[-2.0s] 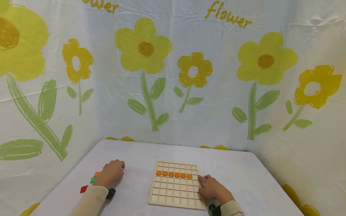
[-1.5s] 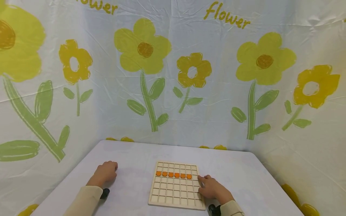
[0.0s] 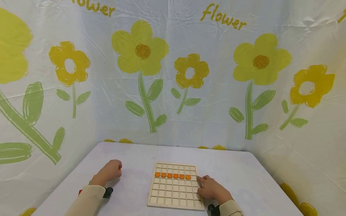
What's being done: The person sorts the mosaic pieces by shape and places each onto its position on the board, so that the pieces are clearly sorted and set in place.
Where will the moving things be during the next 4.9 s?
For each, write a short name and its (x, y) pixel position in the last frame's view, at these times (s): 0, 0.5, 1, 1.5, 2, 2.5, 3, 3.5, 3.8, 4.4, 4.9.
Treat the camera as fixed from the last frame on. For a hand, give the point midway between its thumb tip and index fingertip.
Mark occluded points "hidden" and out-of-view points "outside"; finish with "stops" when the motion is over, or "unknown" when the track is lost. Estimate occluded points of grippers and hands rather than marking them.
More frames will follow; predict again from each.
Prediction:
orange square tile: (120, 172) (127, 172) (135, 174) (144, 175) (150, 178) (156, 179) stops
left hand: (119, 173) (127, 174) (136, 176) (145, 177) (152, 179) (157, 180) (159, 182) (159, 182) (159, 182) (157, 180) (144, 177)

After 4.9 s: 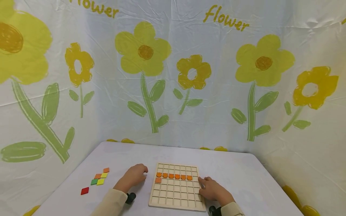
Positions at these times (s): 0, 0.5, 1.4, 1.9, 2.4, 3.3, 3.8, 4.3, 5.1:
yellow square tile: (101, 181) (101, 181) (101, 181) (101, 181) (101, 181) (106, 175) (113, 176) (122, 176) (139, 174)
left hand: (146, 177) (134, 177) (110, 178) (104, 181) (101, 183) (105, 178) (113, 179) (121, 179) (140, 177)

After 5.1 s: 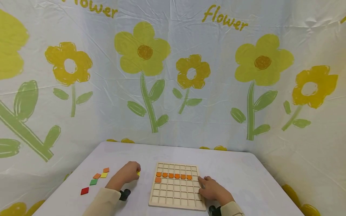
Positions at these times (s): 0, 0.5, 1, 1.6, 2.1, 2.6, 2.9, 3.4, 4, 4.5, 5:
yellow square tile: (138, 173) (147, 173) (156, 175) (164, 177) (166, 179) stops
left hand: (139, 177) (147, 175) (157, 177) (164, 179) (166, 181) (167, 181) (166, 181) (165, 182) (155, 178) (144, 178) (136, 177)

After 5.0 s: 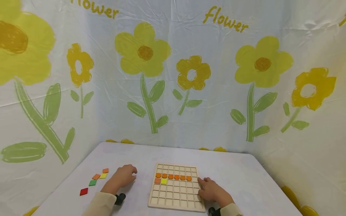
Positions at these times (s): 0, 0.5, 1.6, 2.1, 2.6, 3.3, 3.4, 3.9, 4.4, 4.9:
yellow square tile: (103, 176) (103, 176) hidden hidden hidden (112, 176) (114, 176) (121, 175) (129, 175) (139, 177)
left hand: (135, 178) (125, 177) (109, 179) (105, 179) (104, 178) (111, 178) (113, 178) (121, 178) (128, 179) (139, 180)

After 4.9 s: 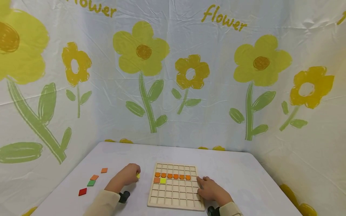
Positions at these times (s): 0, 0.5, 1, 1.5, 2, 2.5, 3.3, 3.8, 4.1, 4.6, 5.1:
yellow square tile: (138, 176) (148, 177) (157, 179) (164, 180) (169, 180) stops
left hand: (138, 179) (148, 180) (158, 180) (165, 182) (169, 182) (171, 180) (171, 182) (169, 181) (165, 180) (157, 179) (148, 179)

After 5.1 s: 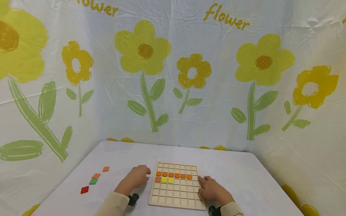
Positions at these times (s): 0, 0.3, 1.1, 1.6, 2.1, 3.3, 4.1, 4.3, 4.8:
red square tile: (84, 190) (84, 190) (84, 190) hidden hidden hidden (106, 181) (111, 180) (128, 179)
left hand: (149, 178) (143, 178) (123, 180) (110, 182) (97, 186) unknown

